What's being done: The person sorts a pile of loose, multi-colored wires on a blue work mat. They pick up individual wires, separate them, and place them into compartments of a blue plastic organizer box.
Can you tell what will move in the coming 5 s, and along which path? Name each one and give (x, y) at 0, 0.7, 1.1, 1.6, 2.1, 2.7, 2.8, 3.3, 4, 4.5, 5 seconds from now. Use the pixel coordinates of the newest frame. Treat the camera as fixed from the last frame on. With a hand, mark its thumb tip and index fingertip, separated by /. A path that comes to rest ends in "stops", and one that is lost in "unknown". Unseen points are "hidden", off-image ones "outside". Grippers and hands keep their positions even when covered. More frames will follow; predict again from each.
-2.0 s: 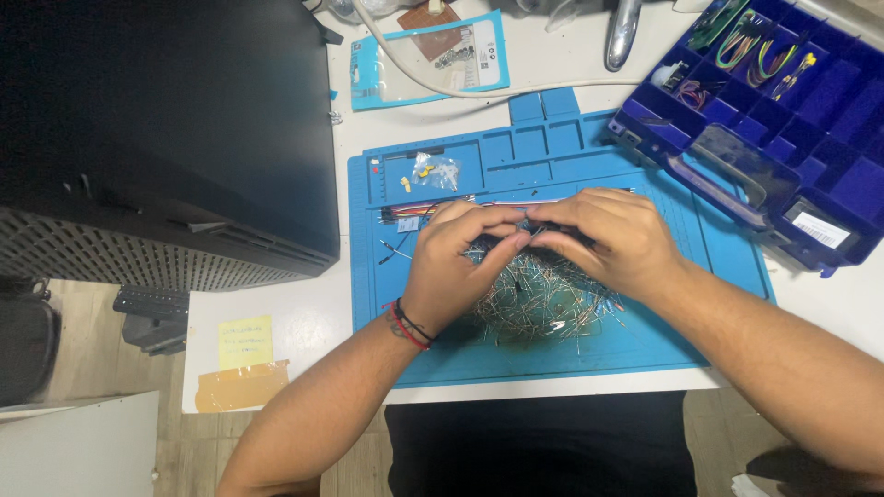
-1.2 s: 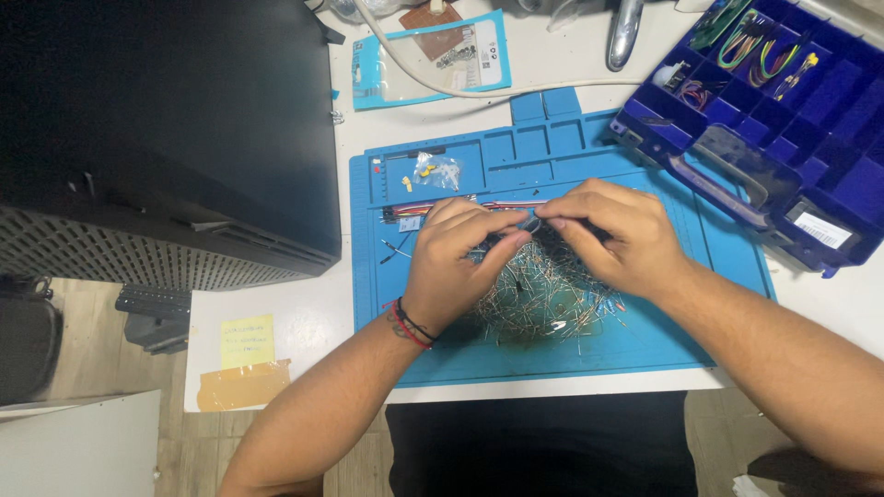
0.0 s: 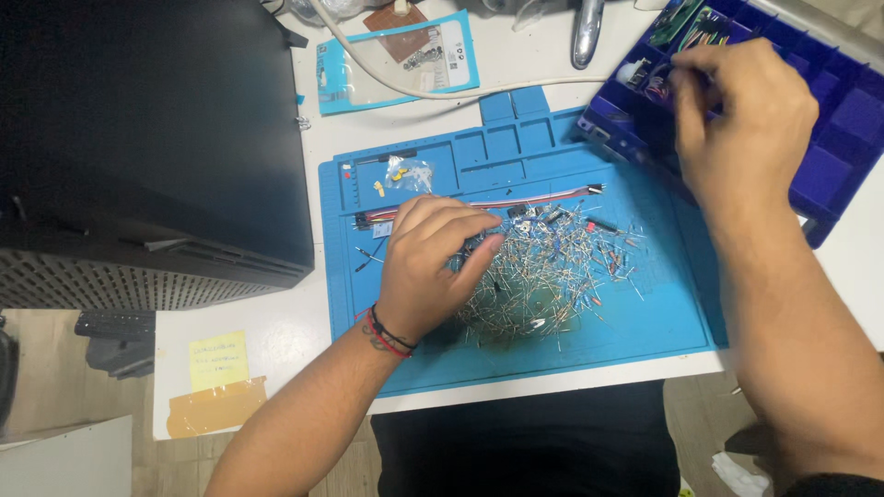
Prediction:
gray jumper wire: (673, 75) hidden hidden hidden (649, 92) stops
blue jumper wire: hidden hidden hidden hidden hidden hidden (464, 219) (511, 224) (524, 248) (504, 240) (512, 243)
left hand: (501, 236)/(497, 226) (499, 235)/(498, 230) (496, 233)/(495, 228) (460, 218)/(479, 204) (468, 227)/(466, 227) (466, 214)/(463, 211) (466, 216)/(463, 208) (498, 237)/(497, 230) (524, 286)/(533, 277) (498, 246)/(510, 231) (504, 249)/(518, 239)
right hand: (685, 71)/(680, 63) (683, 105)/(656, 69) (641, 106)/(647, 90) (639, 106)/(655, 81) (530, 230)/(526, 205) (537, 224)/(527, 205) (540, 223)/(529, 200) (531, 216)/(526, 206) (528, 209)/(529, 208) (507, 239)/(511, 240) (517, 238)/(514, 240)

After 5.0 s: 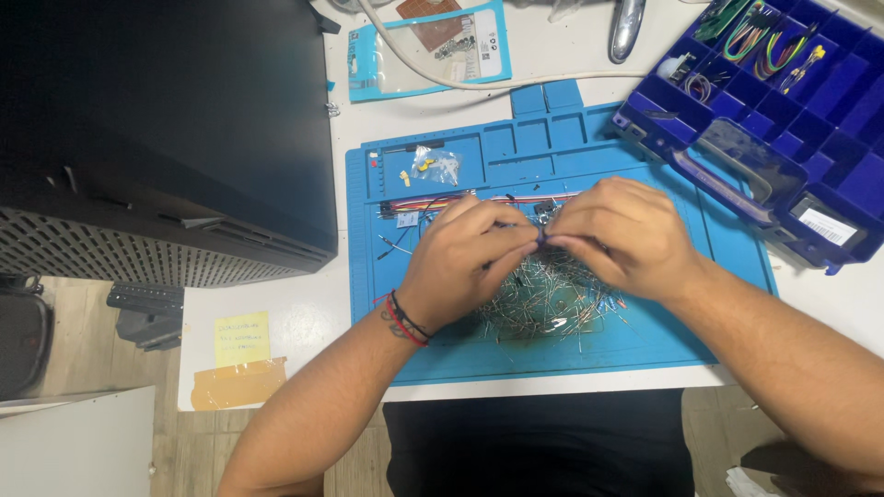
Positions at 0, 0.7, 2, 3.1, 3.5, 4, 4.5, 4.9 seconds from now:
left hand: (533, 243)/(548, 234) (538, 245)/(545, 235) (529, 235)/(531, 231) (524, 226)/(527, 224) (531, 230)/(531, 225) (527, 231)/(520, 218) (530, 234)/(531, 227) (540, 244)/(540, 241)
right hand: (547, 233)/(544, 235) (545, 228)/(536, 223) (541, 227)/(535, 222) (542, 233)/(532, 218) (543, 223)/(528, 218) (546, 227)/(531, 213) (544, 226)/(532, 226) (551, 230)/(546, 227)

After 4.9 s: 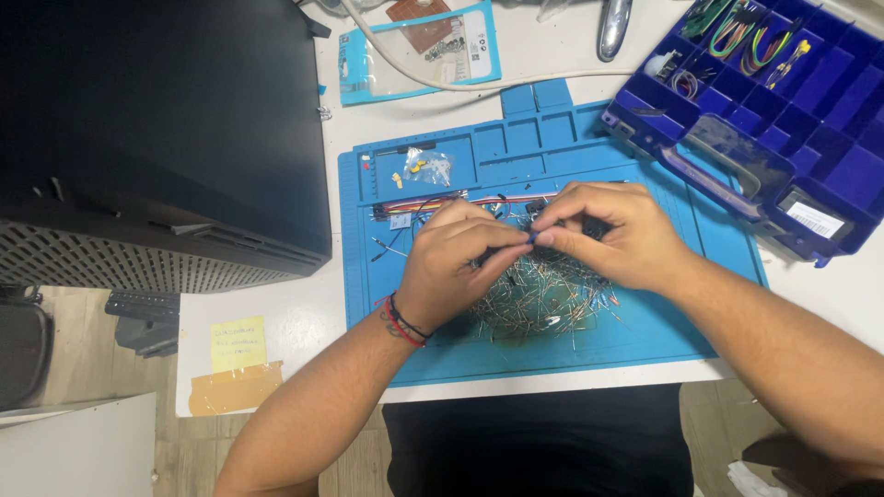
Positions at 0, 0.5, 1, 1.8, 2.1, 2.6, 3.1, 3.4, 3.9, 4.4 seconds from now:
blue jumper wire: (533, 236) (704, 70) (697, 71) stops
magenta jumper wire: hidden hidden hidden hidden hidden (493, 215) (530, 220) (543, 203) (555, 218) (532, 237)
left hand: (528, 244)/(528, 241) (525, 241)/(519, 220) (520, 239)/(517, 222) (507, 225)/(509, 211) (473, 228)/(495, 196) (488, 221)/(484, 221) (512, 230)/(514, 224) (512, 225)/(518, 214) (532, 257)/(546, 243) (527, 254)/(543, 236)
right hand: (539, 230)/(535, 227) (718, 73)/(719, 62) (714, 78)/(703, 60) (621, 134)/(621, 116) (553, 220)/(543, 197) (551, 218)/(542, 193) (543, 207)/(534, 208) (561, 183)/(557, 184) (565, 179)/(561, 178) (529, 236)/(531, 236)

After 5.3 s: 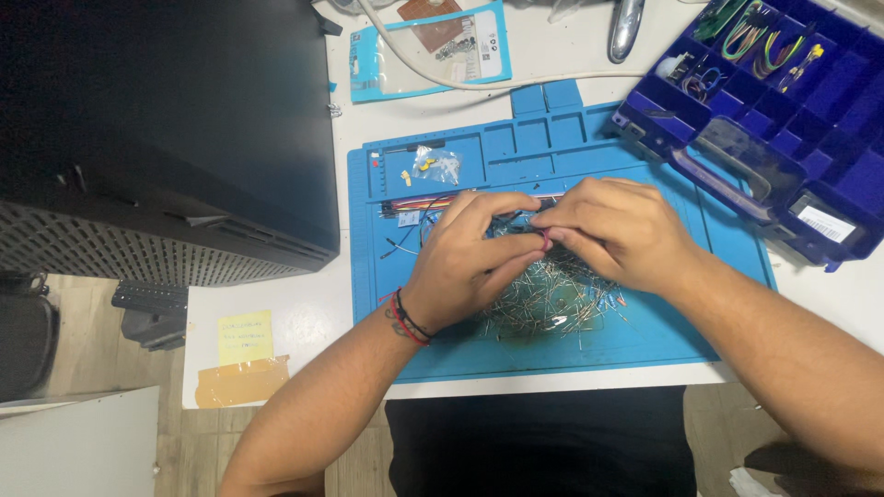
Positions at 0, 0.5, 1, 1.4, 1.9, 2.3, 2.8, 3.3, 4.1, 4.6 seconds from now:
magenta jumper wire: (547, 240) (541, 241) (534, 226) (538, 226) (540, 234) (531, 227) (532, 228) (542, 230) (537, 229) (552, 208)
left hand: (540, 249)/(550, 240) (544, 251)/(549, 243) (529, 233)/(540, 228) (527, 232)/(536, 218) (533, 236)/(535, 232) (526, 229)/(528, 220) (520, 225)/(517, 218) (528, 229)/(531, 211) (530, 230)/(535, 221) (528, 224)/(530, 203)
right hand: (546, 224)/(535, 223) (547, 235)/(535, 235) (534, 236)/(539, 218) (537, 229)/(539, 216) (545, 230)/(544, 232) (540, 229)/(531, 219) (541, 236)/(529, 210) (540, 238)/(536, 218) (540, 234)/(545, 228) (558, 210)/(557, 200)

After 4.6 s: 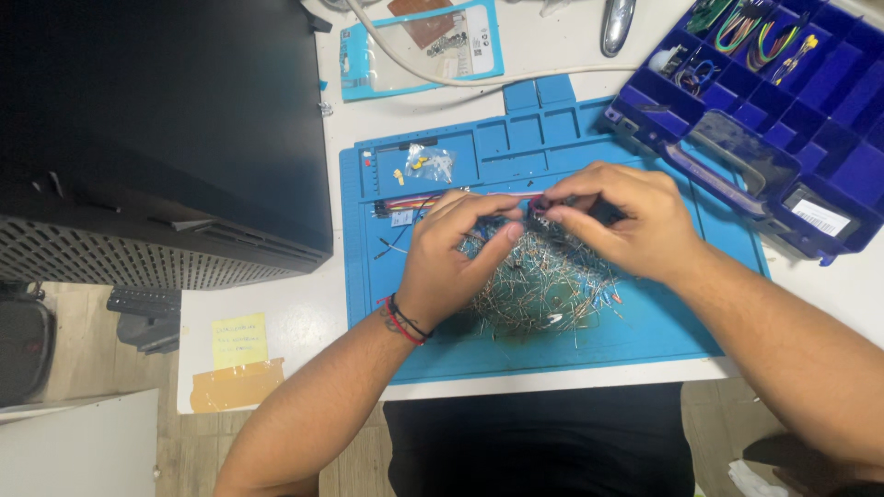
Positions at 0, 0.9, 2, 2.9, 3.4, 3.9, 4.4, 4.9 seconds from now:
magenta jumper wire: (541, 206) (707, 61) (688, 78) stops
pile of small wires and components: (543, 269) (543, 269) (543, 269) (543, 269) (543, 236) (523, 249) (540, 249) (543, 238)
left hand: (518, 222)/(519, 201) (513, 225)/(514, 212) (432, 218)/(481, 187) (489, 238)/(437, 252) (488, 234)/(443, 246) (491, 238)/(460, 248) (492, 229)/(459, 241) (489, 227)/(461, 240)
right hand: (549, 207)/(547, 197) (721, 70)/(721, 49) (658, 118)/(651, 85) (530, 454)/(456, 387) (511, 369)/(480, 328) (548, 252)/(554, 253) (584, 485)/(519, 390) (556, 382)/(502, 299)

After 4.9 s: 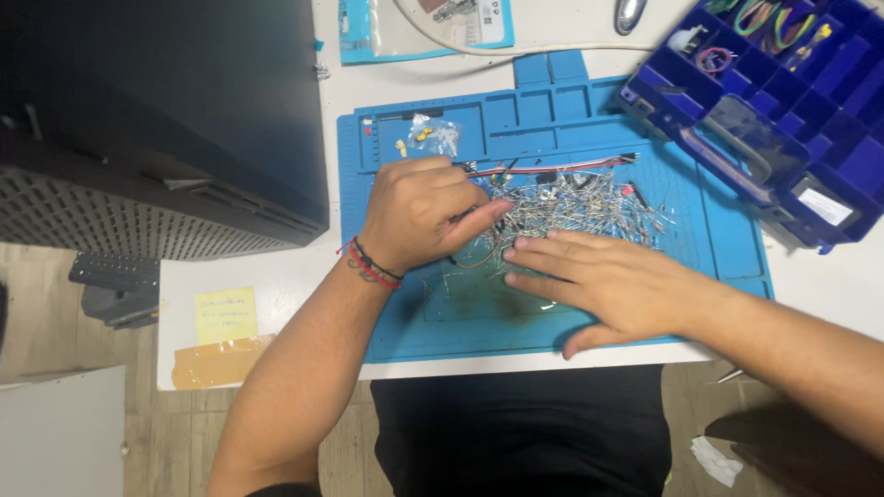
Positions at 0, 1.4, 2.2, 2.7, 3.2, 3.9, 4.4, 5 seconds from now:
pile of small wires and components: (566, 214) (515, 221) (546, 214) (537, 216) stops
thin black jumper wire: hidden hidden hidden (494, 160) (504, 169) (451, 145) stops
left hand: (510, 201)/(477, 214) (505, 207)/(494, 205) (503, 225)/(505, 218) (485, 178)/(481, 177) (504, 195)/(511, 187) (526, 209)/(521, 205) (540, 216)/(536, 217) (536, 215)/(536, 208)
right hand: (563, 362)/(511, 278) (530, 235)/(527, 217) (562, 198)/(556, 182) (555, 205)/(553, 187) (543, 244)/(545, 229) (558, 209)/(556, 203) (547, 221)/(543, 213) (550, 222)/(548, 209)

